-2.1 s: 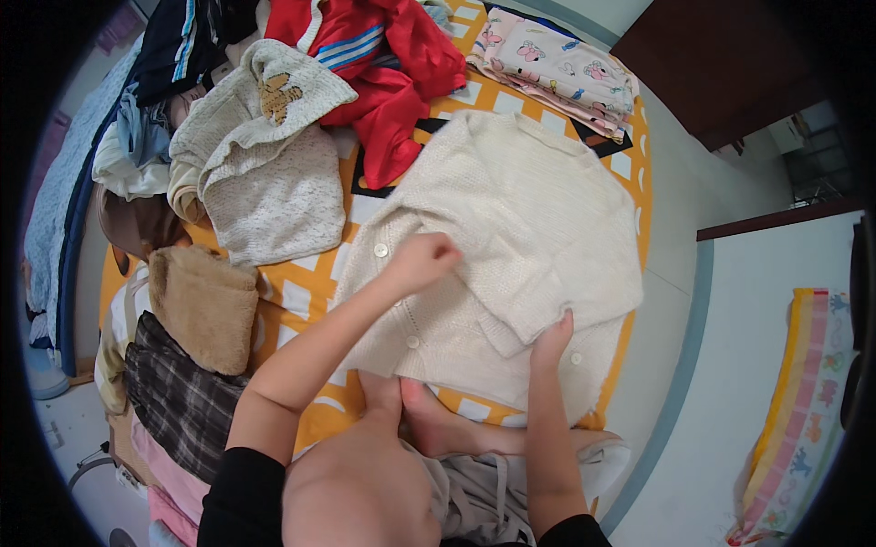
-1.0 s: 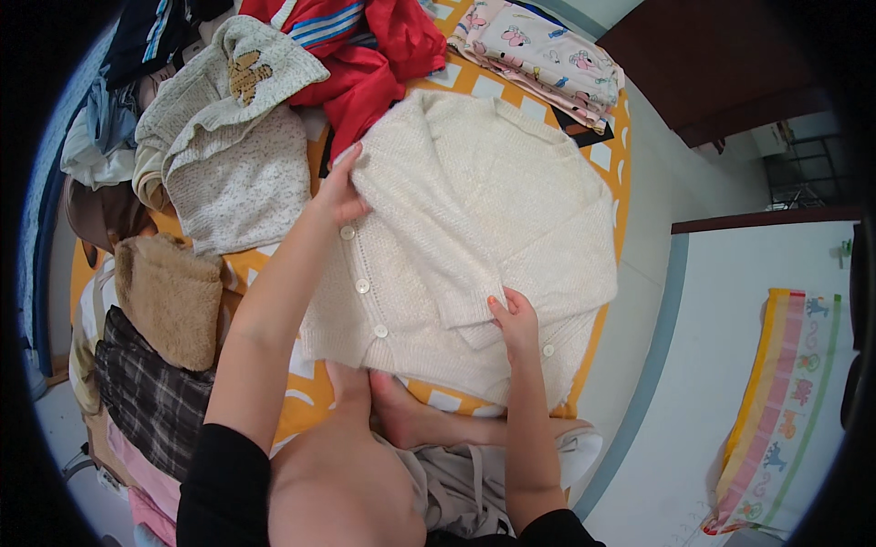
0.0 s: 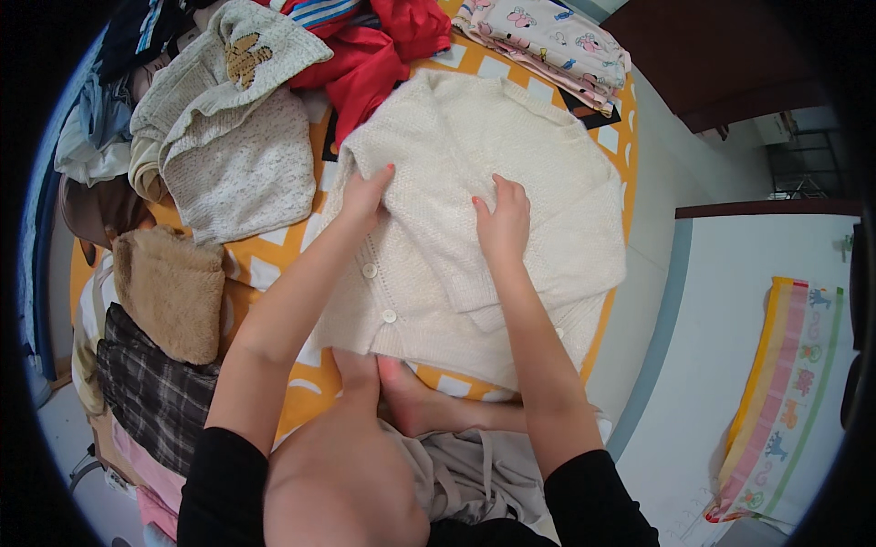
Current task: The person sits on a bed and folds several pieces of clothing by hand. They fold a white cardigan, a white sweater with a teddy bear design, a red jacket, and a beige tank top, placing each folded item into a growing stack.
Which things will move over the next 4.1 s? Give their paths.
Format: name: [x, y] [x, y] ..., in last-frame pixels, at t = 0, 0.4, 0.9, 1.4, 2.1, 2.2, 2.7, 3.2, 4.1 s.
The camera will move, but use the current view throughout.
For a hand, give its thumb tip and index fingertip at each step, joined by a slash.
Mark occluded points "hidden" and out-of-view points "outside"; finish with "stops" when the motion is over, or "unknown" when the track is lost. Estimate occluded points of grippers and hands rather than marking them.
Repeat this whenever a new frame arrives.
white fuzzy cardigan: [472, 230] [481, 233] [479, 232] [483, 231] [447, 227] [448, 225] [420, 210] [414, 213] [470, 237]
left hand: [388, 162]/[382, 160] [440, 244]/[451, 205] [485, 348]/[515, 313] [489, 355]/[519, 319] [461, 248]/[456, 239] [466, 245]/[450, 218] [357, 201]/[346, 177] [325, 280]/[323, 261] [409, 325]/[398, 321]
right hand: [476, 201]/[497, 180] [445, 251]/[461, 218] [605, 272]/[623, 275] [604, 264]/[614, 262] [462, 315]/[467, 291] [464, 316]/[469, 291] [428, 274]/[429, 251] [435, 301]/[484, 273] [534, 317]/[541, 308]

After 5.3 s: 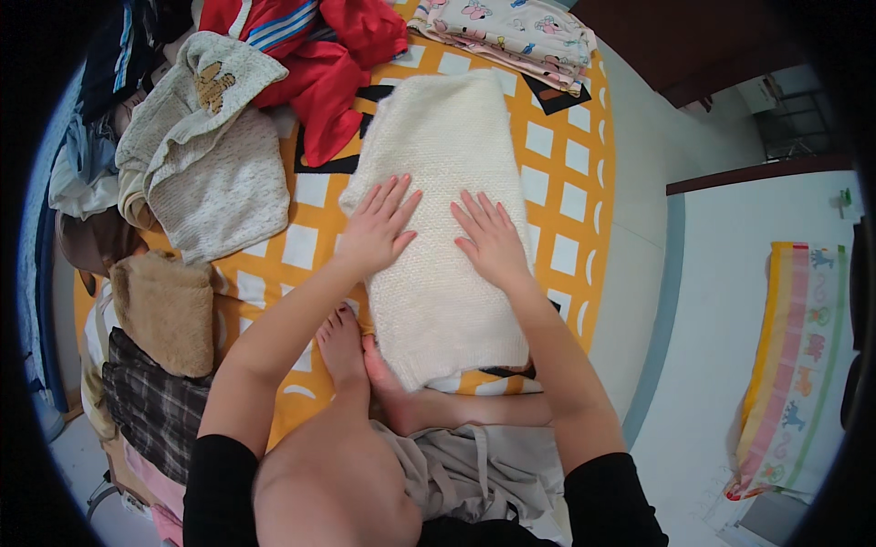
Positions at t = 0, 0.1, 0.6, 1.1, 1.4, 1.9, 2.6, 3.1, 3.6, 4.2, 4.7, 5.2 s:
left hand: [413, 233]/[422, 192] [394, 241]/[411, 205] [375, 276]/[417, 267] [361, 213]/[374, 231] [367, 218]/[371, 220] [381, 212]/[365, 192] [436, 200]/[415, 160] [438, 211]/[429, 169] [437, 304]/[442, 257] [429, 294]/[426, 244] [436, 266]/[435, 223] [427, 264]/[421, 220]
right hand: [466, 237]/[460, 205] [495, 235]/[482, 207] [510, 265]/[482, 245] [496, 254]/[487, 263] [508, 241]/[503, 237] [528, 231]/[542, 224] [491, 200]/[513, 176] [497, 213]/[523, 193] [470, 284]/[488, 255] [478, 283]/[497, 255] [453, 253]/[472, 222] [455, 253]/[476, 226]

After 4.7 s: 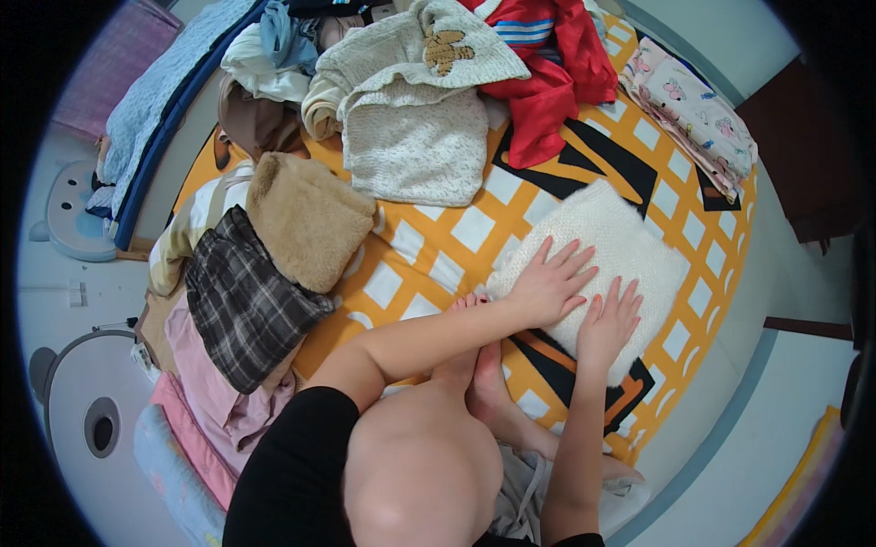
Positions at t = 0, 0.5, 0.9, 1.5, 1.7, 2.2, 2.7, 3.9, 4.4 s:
folded pink cartoon-print pajamas: [691, 115] [691, 115] [691, 115] [691, 115] [691, 115] [688, 114] [692, 152] stops
left hand: [583, 301]/[598, 264] [574, 296]/[585, 256] [567, 291]/[579, 250] [621, 231]/[635, 205] [657, 180]/[650, 170] [659, 144]/[651, 143] [645, 140]/[647, 145] [558, 240]/[533, 243] [557, 258]/[551, 257]
right hand: [598, 296]/[623, 277] [597, 298]/[622, 282] [602, 294]/[630, 284] [653, 216]/[666, 206] [702, 181]/[688, 185] [713, 155]/[709, 160] [713, 220]/[711, 222] [633, 319]/[632, 318] [647, 317]/[641, 315]

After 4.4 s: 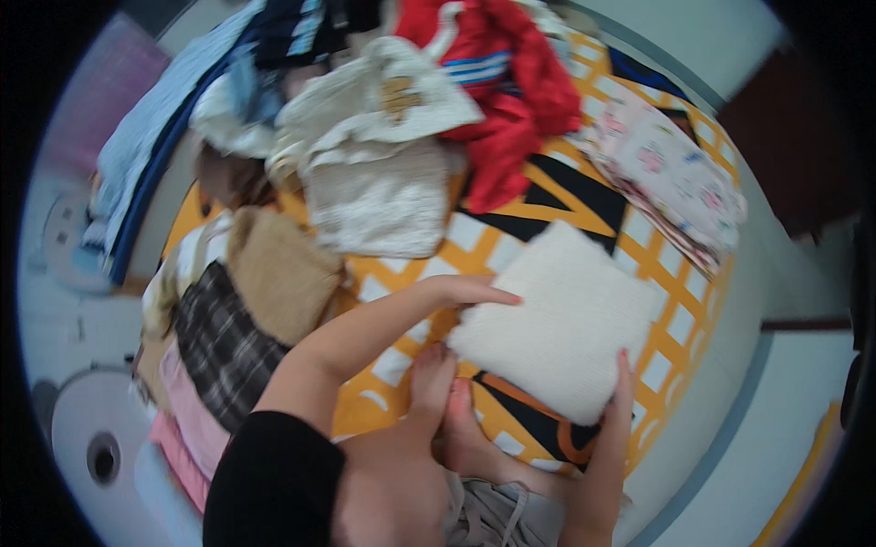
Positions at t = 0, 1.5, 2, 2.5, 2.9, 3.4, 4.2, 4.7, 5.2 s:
white fuzzy cardigan: [561, 321] [544, 317] [547, 310] [569, 322] stops
folded pink cartoon-print pajamas: [661, 178] [661, 178] [661, 178] [661, 175] [661, 178] [661, 196] [318, 235] [546, 207] [738, 120]
left hand: [522, 303]/[521, 298] [518, 282]/[527, 297] [530, 268]/[508, 274] [589, 195]/[577, 196] [639, 171]/[623, 173] [666, 236]/[634, 169] [228, 280]/[221, 241] [473, 190]/[443, 134] [706, 65]/[697, 62]
right hand: [624, 350]/[620, 346] [631, 338]/[616, 333] [640, 317]/[632, 321] [693, 215]/[670, 215] [690, 223]/[684, 222] [695, 305]/[687, 289] [454, 285]/[463, 263] [662, 299]/[658, 279] [775, 151]/[776, 162]

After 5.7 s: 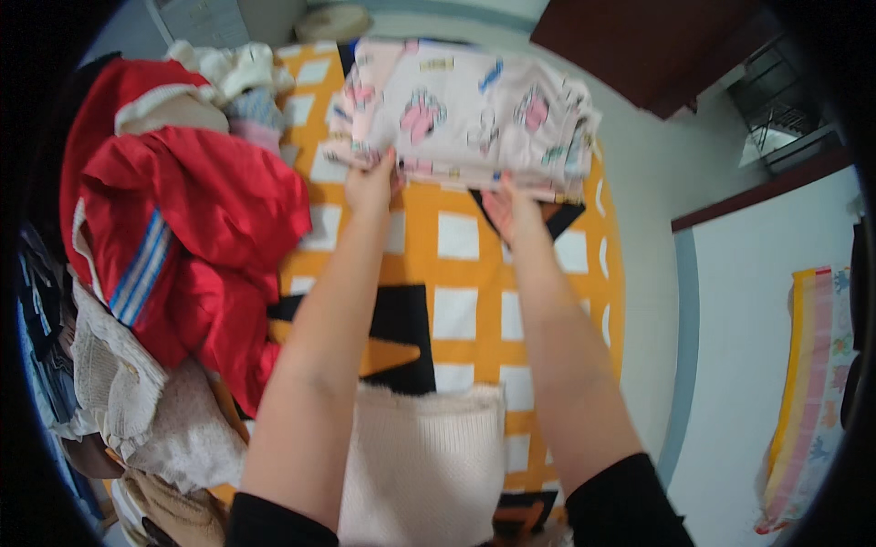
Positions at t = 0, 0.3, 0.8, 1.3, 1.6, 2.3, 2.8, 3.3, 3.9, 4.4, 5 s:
white fuzzy cardigan: [420, 465] [420, 465] [401, 465] [464, 184] [494, 84] [485, 115] [473, 97] [479, 116] stops
folded pink cartoon-print pajamas: [463, 116] [373, 110] stops
white speckled teddy bear sweater: [144, 390] [144, 390] [144, 390] [144, 390] [144, 390] [144, 390] [144, 390] [144, 390] [160, 411] [420, 503] [388, 482]
left hand: [392, 151]/[382, 150] [379, 203]/[383, 207] [335, 490]/[339, 449] [385, 156]/[384, 142] [418, 50]/[388, 31] [479, 97]/[456, 57] [478, 216]/[483, 170] [255, 431]/[218, 407] [244, 466]/[217, 419] outside/[450, 545] [254, 471]/[246, 434]
right hand: [504, 170]/[500, 172] [517, 206]/[492, 208] [468, 484]/[472, 455] [595, 161]/[589, 158] [578, 77]/[604, 77] [524, 101]/[554, 86] [508, 164]/[527, 127] [431, 377]/[435, 346] [421, 452]/[433, 420] [578, 494]/[573, 477] outside/[383, 537]

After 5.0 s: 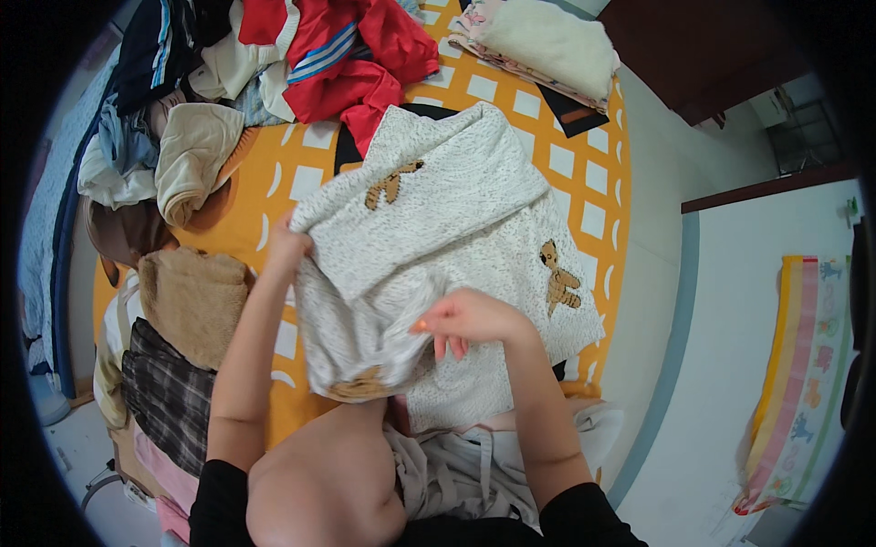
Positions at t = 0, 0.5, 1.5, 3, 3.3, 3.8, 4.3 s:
white speckled teddy bear sweater: [445, 260] [439, 255] [461, 284] [479, 205] [480, 206] [492, 246] [470, 234]
left hand: [312, 246]/[317, 213] [303, 179]/[314, 176] [370, 314]/[389, 299] [353, 321]/[356, 268] [320, 292]/[342, 264] [283, 303]/[301, 284] [311, 271]/[308, 261]
right hand: [430, 319]/[427, 315] [599, 150]/[594, 138] [541, 198]/[530, 177] [514, 341]/[554, 299] [556, 329]/[556, 301] [587, 379]/[582, 370] [547, 349]/[559, 334]

